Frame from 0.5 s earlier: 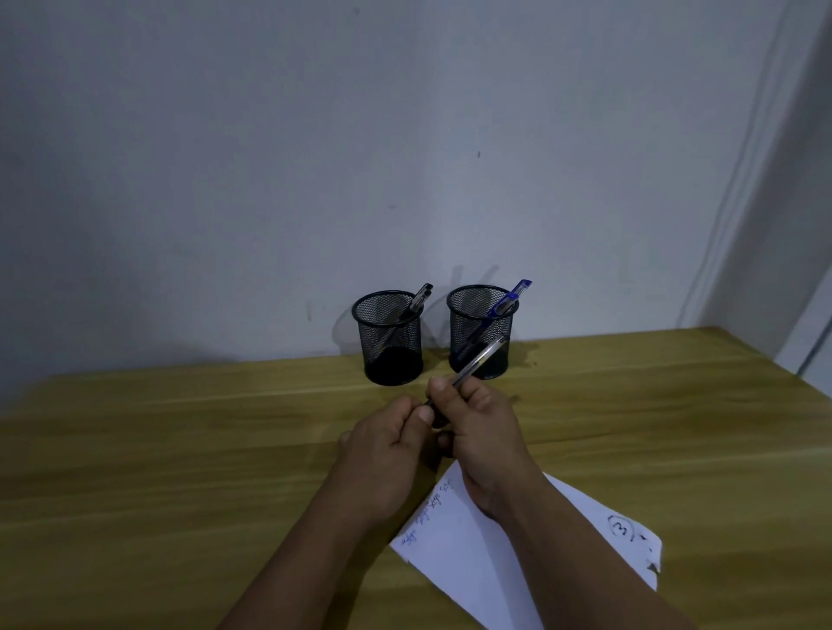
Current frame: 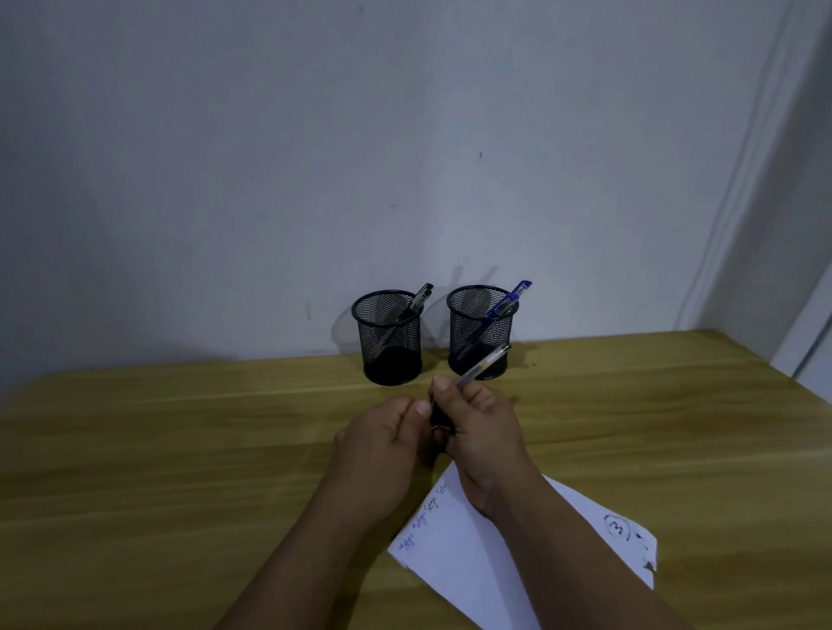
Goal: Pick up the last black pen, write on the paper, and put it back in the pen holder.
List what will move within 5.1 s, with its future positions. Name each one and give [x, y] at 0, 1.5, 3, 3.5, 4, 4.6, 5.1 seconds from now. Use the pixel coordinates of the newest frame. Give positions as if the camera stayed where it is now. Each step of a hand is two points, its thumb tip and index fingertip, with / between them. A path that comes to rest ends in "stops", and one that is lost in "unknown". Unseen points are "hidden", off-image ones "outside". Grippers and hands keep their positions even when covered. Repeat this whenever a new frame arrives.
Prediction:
black pen with clear barrel: [468, 377] [508, 349] [515, 426] [509, 427] [510, 426] [513, 424] [519, 422]
clear and black pen cap: hidden [408, 424] [396, 440] stops
white paper with handwriting: [498, 552] [498, 552] [554, 606] stops
left hand: [422, 395]/[430, 435] [421, 442]/[423, 416] [471, 523]/[461, 468] [471, 523]/[463, 473] stops
right hand: [431, 377]/[428, 398] [465, 352]/[464, 345] [478, 456]/[478, 475] [474, 459]/[473, 474] [481, 458]/[479, 473] [483, 453]/[481, 470] [484, 444]/[482, 466]

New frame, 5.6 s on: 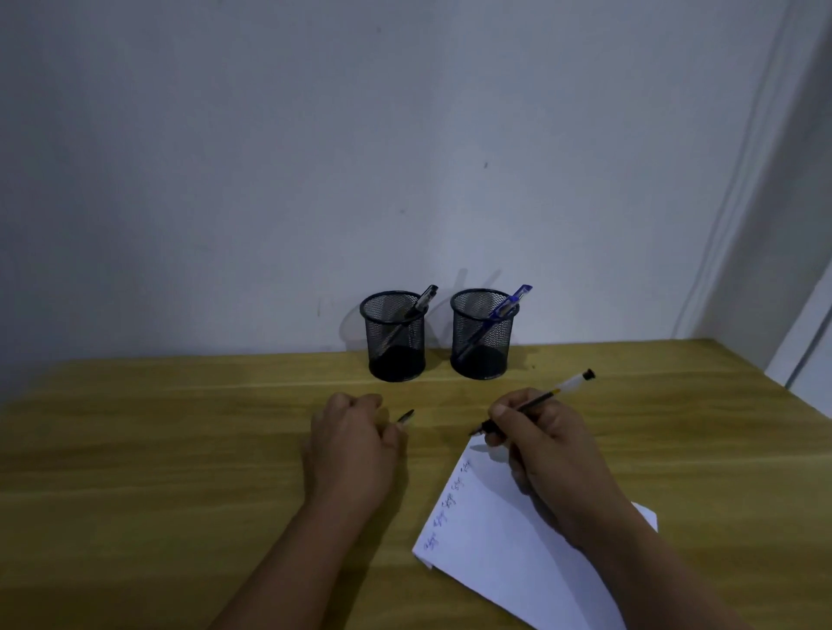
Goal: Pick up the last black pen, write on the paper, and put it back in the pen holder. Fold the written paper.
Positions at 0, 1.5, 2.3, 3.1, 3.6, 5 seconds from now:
black pen with clear barrel: [533, 403] [513, 405] [511, 365] [417, 291] [412, 301] [409, 320]
clear and black pen cap: [403, 418] [446, 431] [483, 421] hidden hidden hidden
white paper with handwriting: [530, 542] [530, 542] [530, 542] [530, 542] [530, 542] [479, 562]
left hand: [398, 416]/[381, 395] [442, 418]/[458, 436] [430, 406]/[429, 384] [417, 343]/[372, 319] [414, 345]/[374, 321] [428, 495]/[410, 444]
right hand: [495, 406]/[490, 419] [486, 410]/[482, 416] [488, 390]/[473, 361] [398, 283]/[415, 285] [389, 297]/[402, 300] [447, 518]/[481, 462]

